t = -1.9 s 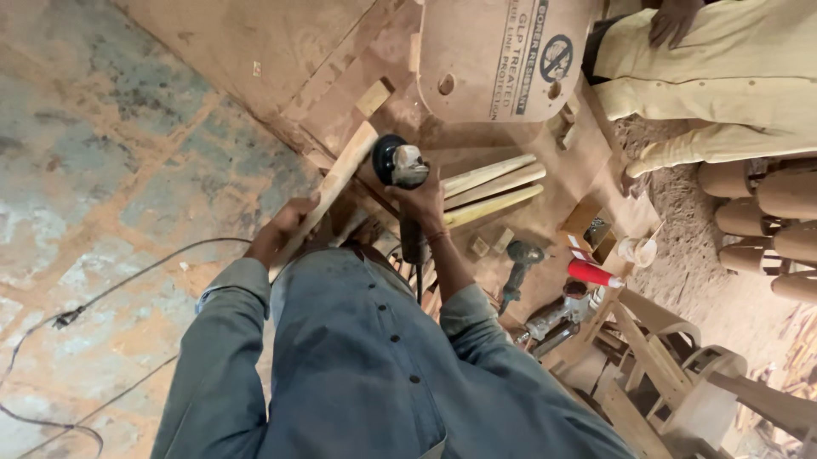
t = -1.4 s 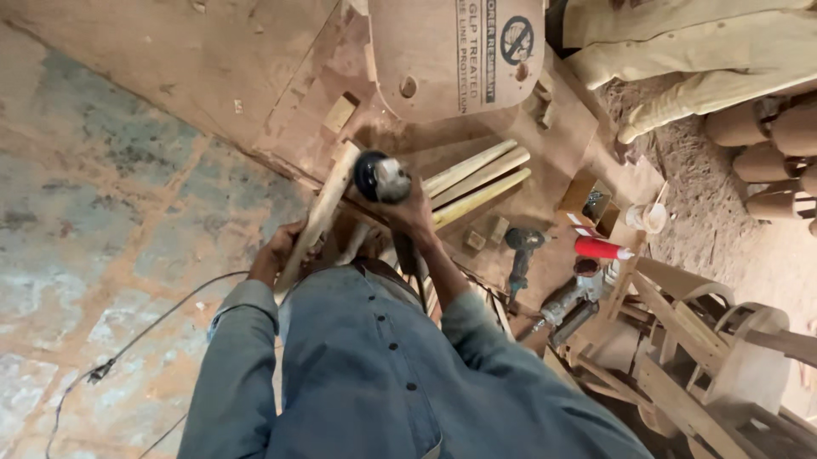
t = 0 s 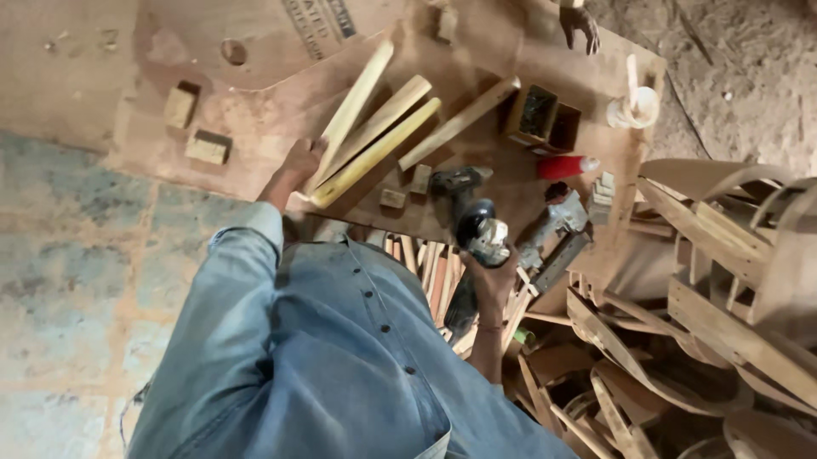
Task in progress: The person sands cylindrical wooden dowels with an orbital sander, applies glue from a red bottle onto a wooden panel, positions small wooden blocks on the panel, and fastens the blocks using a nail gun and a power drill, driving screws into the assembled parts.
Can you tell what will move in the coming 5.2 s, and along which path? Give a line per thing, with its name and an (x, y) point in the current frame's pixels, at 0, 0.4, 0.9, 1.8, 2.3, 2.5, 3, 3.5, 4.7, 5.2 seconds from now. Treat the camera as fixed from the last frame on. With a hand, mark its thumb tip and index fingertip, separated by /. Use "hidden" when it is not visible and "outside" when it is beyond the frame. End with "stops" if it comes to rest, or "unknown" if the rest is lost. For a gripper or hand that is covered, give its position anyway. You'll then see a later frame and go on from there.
black and silver electric sander: (480, 249) (434, 218) (388, 218) (434, 261) (442, 243) (443, 244) (426, 208) (267, 156) (214, 172) (211, 177)
pale whitish wooden dowel: (350, 112) (197, 88) (124, 76) (188, 58) (192, 71) (202, 73) (180, 188) (160, 222) (71, 250) (50, 239)
left hand: (331, 140)/(319, 135) (241, 125)/(212, 82) (206, 58)/(171, 25) (239, 53)/(216, 27) (213, 59)/(208, 59) (207, 45)/(217, 47) (210, 187)/(212, 197) (219, 246)/(197, 239) (193, 238)/(177, 226) (171, 226)/(193, 238)
right hand: (464, 254)/(502, 240) (416, 226)/(457, 199) (366, 233)/(412, 205) (413, 263)/(453, 257) (423, 250)/(462, 240) (424, 257)/(461, 240) (412, 227)/(449, 193) (256, 182)/(279, 132) (203, 196)/(223, 143) (199, 198)/(225, 156)

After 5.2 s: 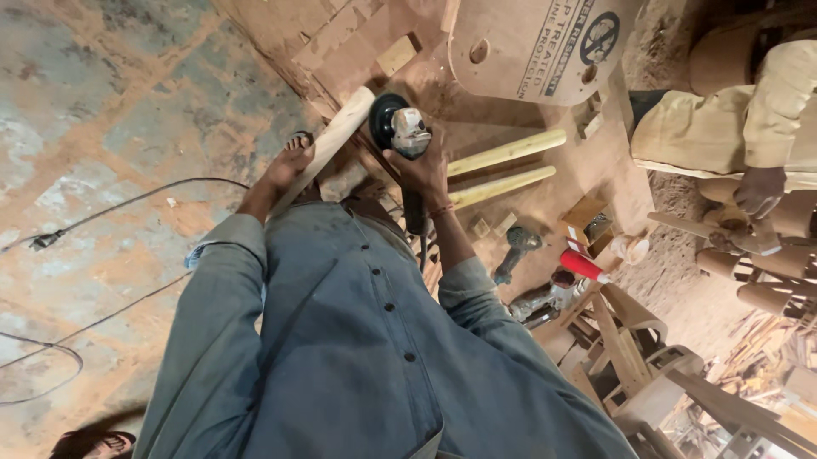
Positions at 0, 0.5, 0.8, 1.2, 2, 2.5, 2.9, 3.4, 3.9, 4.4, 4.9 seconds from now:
black and silver electric sander: (405, 140) (418, 139) (397, 137) (391, 130) (388, 121) (388, 122) (487, 226) (493, 320) (498, 298) (512, 248) (448, 172)
pale whitish wooden dowel: (323, 149) (316, 160) (316, 157) (307, 149) (313, 145) (302, 142) (432, 157) (657, 160) stops
yellowish wooden dowel: (504, 153) (504, 153) (504, 153) (504, 153) (504, 153) (504, 153) (504, 153) (511, 149) (466, 136) (384, 147) (334, 175)
left hand: (319, 145)/(317, 160) (325, 171)/(308, 149) (318, 148)/(320, 159) (298, 136)/(315, 154) (309, 142)/(309, 150) (308, 147)/(285, 125) (389, 171)/(378, 148) (488, 164)/(491, 132) (448, 152)/(467, 111) (342, 187)/(341, 154) (305, 199)/(309, 171)
right hand: (388, 153)/(422, 129) (400, 156)/(436, 121) (382, 158)/(416, 118) (373, 150)/(407, 113) (371, 145)/(415, 104) (376, 146)/(415, 106) (465, 230)/(508, 219) (482, 317)/(497, 326) (489, 297)/(505, 298) (499, 262)/(521, 248) (435, 189)/(460, 161)

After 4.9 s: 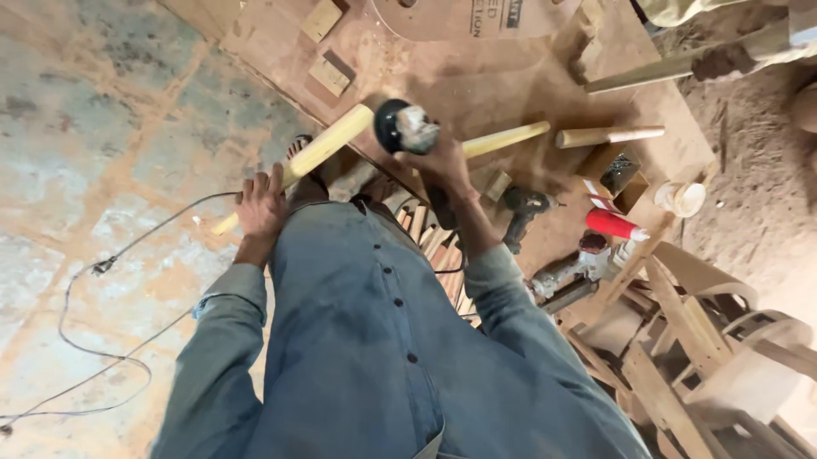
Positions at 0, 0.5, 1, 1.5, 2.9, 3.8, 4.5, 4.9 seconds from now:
black and silver electric sander: (412, 136) (380, 126) (381, 131) (397, 134) (525, 253) (522, 243) (490, 200) (432, 141)
yellowish wooden dowel: (301, 163) (300, 150) (289, 156) (290, 161) (744, 96) stops
yellow-brown wooden dowel: (492, 143) (492, 143) (492, 143) (492, 143) (504, 146) (394, 201) (310, 180) (299, 168)
left hand: (282, 193)/(278, 164) (292, 189)/(283, 166) (289, 175)/(302, 173) (271, 188)/(277, 156) (460, 167)/(468, 144) (371, 188)/(388, 178) (321, 183)/(300, 173) (287, 176)/(283, 155)
right hand: (398, 157)/(426, 123) (363, 147)/(400, 115) (361, 149)/(405, 112) (385, 156)/(423, 125) (504, 254)/(536, 258) (502, 247)/(532, 251) (473, 214)/(507, 197) (416, 159)/(449, 141)

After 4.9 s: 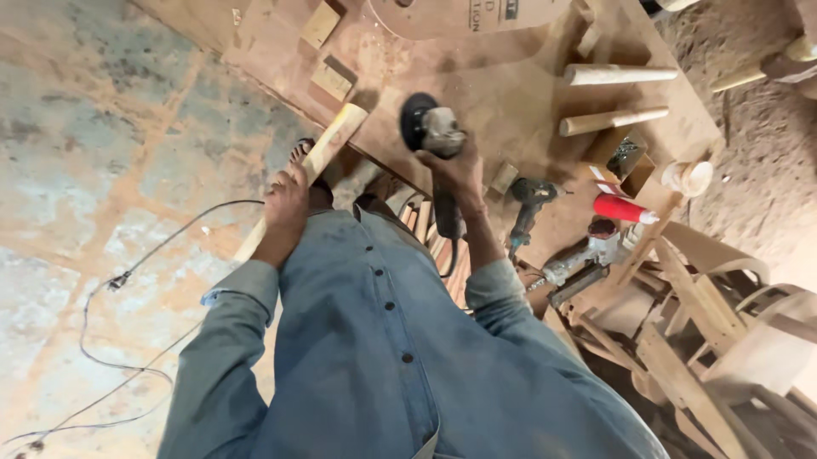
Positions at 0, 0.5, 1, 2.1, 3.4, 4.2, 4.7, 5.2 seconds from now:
black and silver electric sander: (437, 138) (376, 129) (389, 138) (377, 130) (505, 262) (552, 234) (567, 221) (569, 208)
yellow-brown wooden dowel: (306, 172) (307, 169) (315, 150) (305, 144) (453, 111) (502, 81) hidden hidden
left hand: (295, 181)/(289, 160) (308, 186)/(296, 169) (310, 196)/(303, 188) (299, 171)/(285, 154) (438, 114)/(432, 107) (456, 157)/(457, 142) (461, 167)/(462, 154) (430, 155)/(427, 139)
right hand: (422, 157)/(453, 136) (365, 152)/(398, 122) (371, 160)/(408, 132) (364, 156)/(403, 111) (489, 260)/(521, 267) (541, 233)/(568, 243) (556, 224)/(587, 229) (619, 191)/(634, 202)

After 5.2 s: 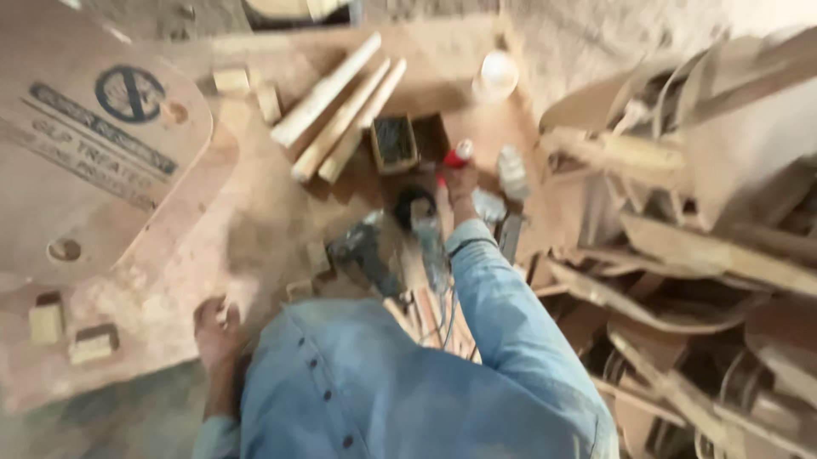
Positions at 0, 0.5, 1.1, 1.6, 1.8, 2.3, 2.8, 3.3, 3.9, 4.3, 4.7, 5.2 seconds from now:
red glue bottle: (457, 158) (507, 151) (125, 240) (20, 235) (32, 245) (1, 252) (3, 243) (29, 241) outside outside outside outside
left hand: (235, 306)/(223, 296) (236, 306)/(227, 296) (126, 350)/(116, 343) (78, 389)/(68, 382) (42, 374)/(30, 368) (16, 288)/outside (43, 288)/outside (22, 281)/outside (31, 276)/(1, 278) (52, 277)/(5, 277) (51, 276)/(13, 277) (46, 276)/(12, 278)
right hand: (434, 158)/(460, 149) (481, 153)/(478, 150) (138, 253)/(134, 211) (37, 239)/(15, 207) (53, 246)/(26, 224) (25, 261)/(5, 233) (24, 255)/outside (39, 247)/(35, 209) outside outside outside outside

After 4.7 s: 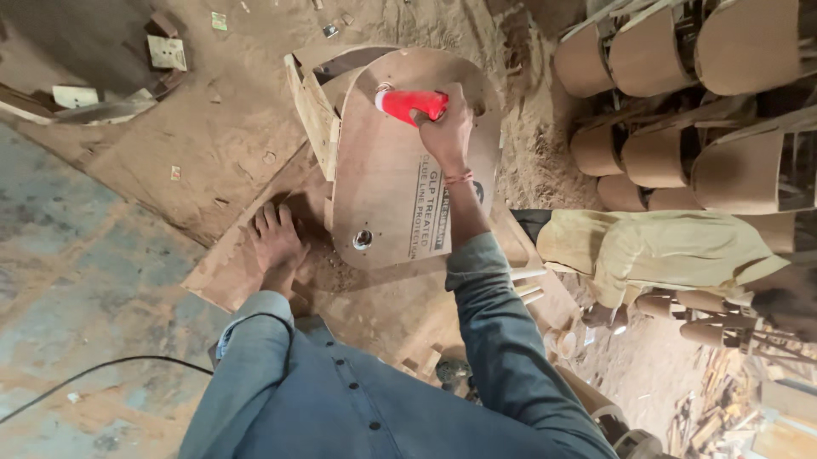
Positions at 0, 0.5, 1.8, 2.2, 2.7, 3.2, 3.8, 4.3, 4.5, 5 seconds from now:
red glue bottle: (412, 105) (412, 94) (516, 118) (513, 110) (516, 118) (505, 173) (488, 246) stops
left hand: (304, 235)/(282, 209) (304, 234)/(281, 209) (296, 227)/(277, 207) (294, 227)/(274, 207) (294, 225)/(275, 206) (292, 224)/(273, 204) (287, 229)/(270, 209) stops
right hand: (413, 111)/(435, 93) (418, 103)/(436, 80) (519, 117)/(539, 108) (514, 110)/(535, 104) (515, 114)/(539, 108) (523, 181)/(515, 174) (490, 246)/(509, 251) (492, 245)/(512, 245) stops

